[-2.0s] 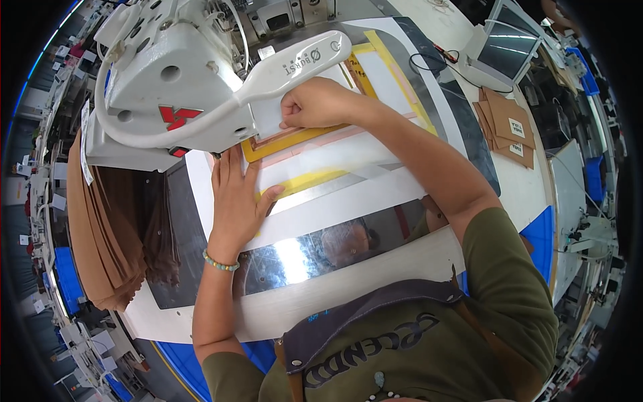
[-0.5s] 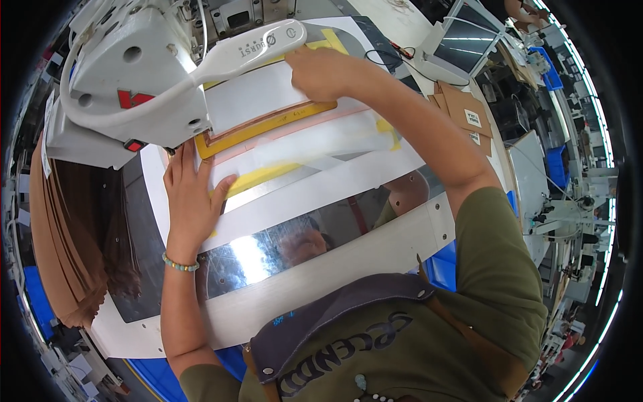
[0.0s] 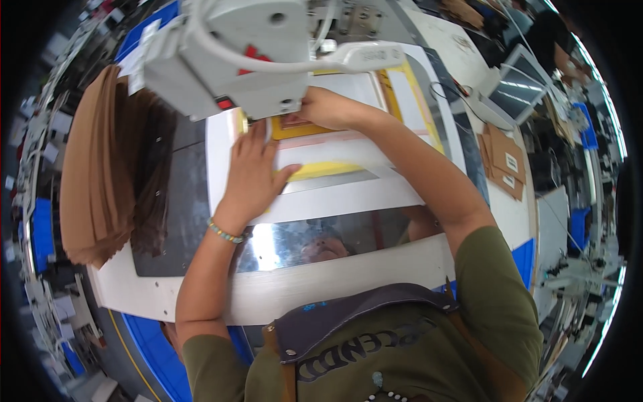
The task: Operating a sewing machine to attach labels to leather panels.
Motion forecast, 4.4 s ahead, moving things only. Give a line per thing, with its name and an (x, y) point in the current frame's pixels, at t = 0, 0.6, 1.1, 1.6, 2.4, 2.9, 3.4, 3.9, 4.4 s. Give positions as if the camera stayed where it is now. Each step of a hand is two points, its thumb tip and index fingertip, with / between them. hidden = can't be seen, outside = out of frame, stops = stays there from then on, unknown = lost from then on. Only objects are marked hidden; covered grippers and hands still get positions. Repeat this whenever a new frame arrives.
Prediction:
large brown leather panel: (80, 166) (80, 166) (86, 166) (88, 189) (191, 188) (192, 185) (191, 183) (225, 149) (335, 100)
left hand: (292, 166)/(273, 132) (150, 141)/(136, 127) (84, 139)/(80, 139) (145, 171)/(145, 166) (183, 262)/(181, 255) (163, 265)/(159, 255) (156, 272)/(155, 262) (162, 216)/(168, 195) (249, 153)/(261, 137)
right hand: (292, 113)/(274, 110) (382, 178)/(368, 161) (388, 164)/(377, 150) (388, 156)/(381, 149) (268, 172)/(266, 169) (274, 178)/(263, 170) (275, 175)/(269, 173) (322, 156)/(321, 154) (426, 132)/(423, 126)

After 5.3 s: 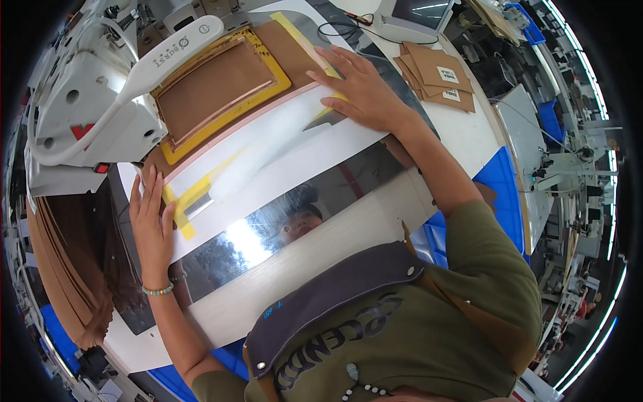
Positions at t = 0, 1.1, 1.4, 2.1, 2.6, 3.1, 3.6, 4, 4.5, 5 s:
large brown leather panel: (229, 95) (222, 94) (217, 95) (242, 89) (219, 99) (290, 57) stops
small brown patch with white label: (438, 68) (438, 68) (438, 68) (434, 67) (348, 32) (200, 106) (219, 90) (221, 90) (222, 90) (214, 88)
left hand: (168, 202)/(161, 174) (178, 199)/(161, 177) (173, 202)/(158, 181) (156, 204)/(149, 179) (146, 199)/(141, 179) (163, 142)/(167, 128) (155, 149)/(160, 131) (167, 130)/(171, 109) (154, 138)/(158, 120) (153, 146)/(152, 129)
right hand: (324, 100)/(312, 74) (339, 96)/(325, 77) (335, 96)/(322, 76) (449, 56)/(447, 51) (357, 29)/(345, 18) (216, 95)/(211, 94) (203, 133)/(180, 144) (203, 132)/(182, 145) (203, 131)/(185, 142) (198, 132)/(179, 143)

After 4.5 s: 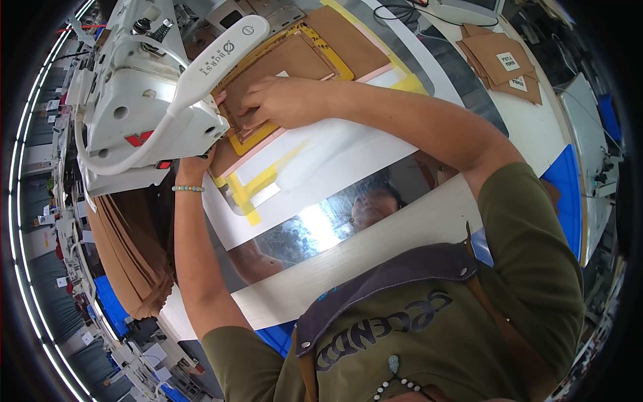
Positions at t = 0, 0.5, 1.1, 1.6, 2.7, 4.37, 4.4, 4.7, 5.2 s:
small brown patch with white label: (279, 77) (271, 75) (283, 73) (282, 120) (305, 124) (299, 125) (300, 124) (298, 120) (286, 126)
left hand: (214, 128)/(216, 111) (214, 134)/(212, 118) (213, 131)/(213, 122) (191, 150)/(191, 139) (285, 166)/(283, 135) (304, 158)/(296, 126) (305, 157)/(296, 125) (313, 145)/(299, 116) (319, 137)/(303, 108)
right hand: (265, 120)/(246, 130) (259, 120)/(240, 132) (267, 119)/(257, 124) (262, 129)/(246, 129) (340, 106)/(321, 82) (350, 94)/(329, 80) (349, 94)/(329, 80) (344, 95)/(324, 82) (335, 103)/(316, 86)

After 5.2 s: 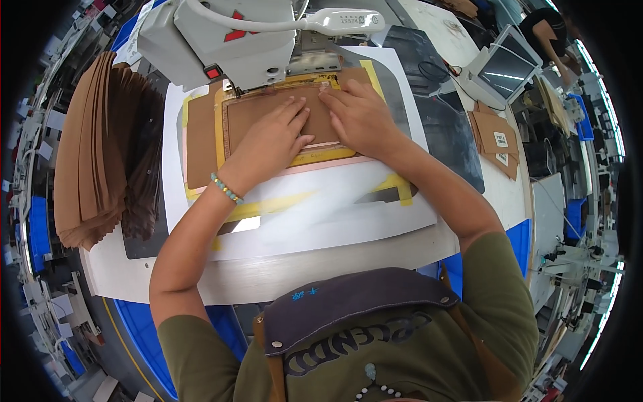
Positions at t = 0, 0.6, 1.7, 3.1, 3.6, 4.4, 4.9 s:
large brown leather panel: (201, 141) (201, 141) (201, 141) (201, 141) (201, 141) (278, 98) (324, 89)
small brown patch with white label: (286, 116) (260, 118) (241, 132) (247, 104) (252, 98) (251, 93) (251, 93)
left hand: (307, 139)/(305, 110) (306, 134)/(305, 107) (272, 146)/(281, 115) (265, 127)/(279, 96) (246, 112)/(252, 96) (190, 91)/(173, 86) (238, 83)/(228, 78)
right hand: (333, 116)/(325, 96) (325, 117)/(320, 97) (308, 172)/(296, 154) (315, 133)/(310, 110) (315, 133)/(309, 120) (406, 111)/(396, 99) (332, 167)/(311, 140)

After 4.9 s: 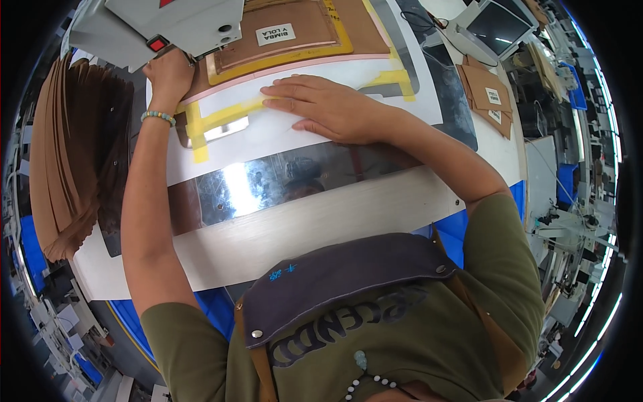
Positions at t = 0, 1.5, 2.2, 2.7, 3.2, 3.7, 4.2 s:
large brown leather panel: (281, 45) (153, 301) (163, 317) hidden hidden hidden hidden
small brown patch with white label: (276, 32) (165, 319) (171, 324) hidden hidden hidden hidden
thin white backing sheet: hidden (237, 119) (252, 82) (247, 33) (245, 30) (258, 26) (265, 31)
left hand: (190, 55)/(179, 52) (165, 350)/(158, 355) (88, 284)/(80, 278) (226, 115)/(218, 88) (230, 113)/(212, 85) (225, 111)/(210, 82) (222, 111)/(209, 84)
right hand: (295, 128)/(267, 101) (291, 94)/(293, 89) (278, 66)/(277, 64) (283, 40)/(273, 46) (269, 52)/(259, 58) (303, 23)/(299, 25) (329, 37)/(323, 42)

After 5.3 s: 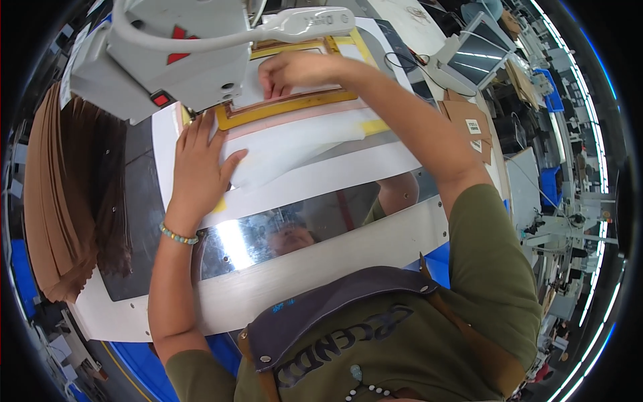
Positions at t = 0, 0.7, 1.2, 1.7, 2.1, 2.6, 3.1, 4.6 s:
large brown leather panel: (36, 196) (39, 226) (25, 182) (100, 199) (140, 193) (146, 160) (143, 170) (172, 211)
left hand: (239, 152)/(221, 124) (56, 155)/(56, 151) unknown
right hand: (275, 80)/(272, 91) (325, 90)/(312, 81) (314, 91)/(304, 85) (307, 106)/(296, 102) (221, 165)/(199, 161) (231, 161)/(225, 159) (229, 162)/(223, 160) (261, 153)/(256, 154)

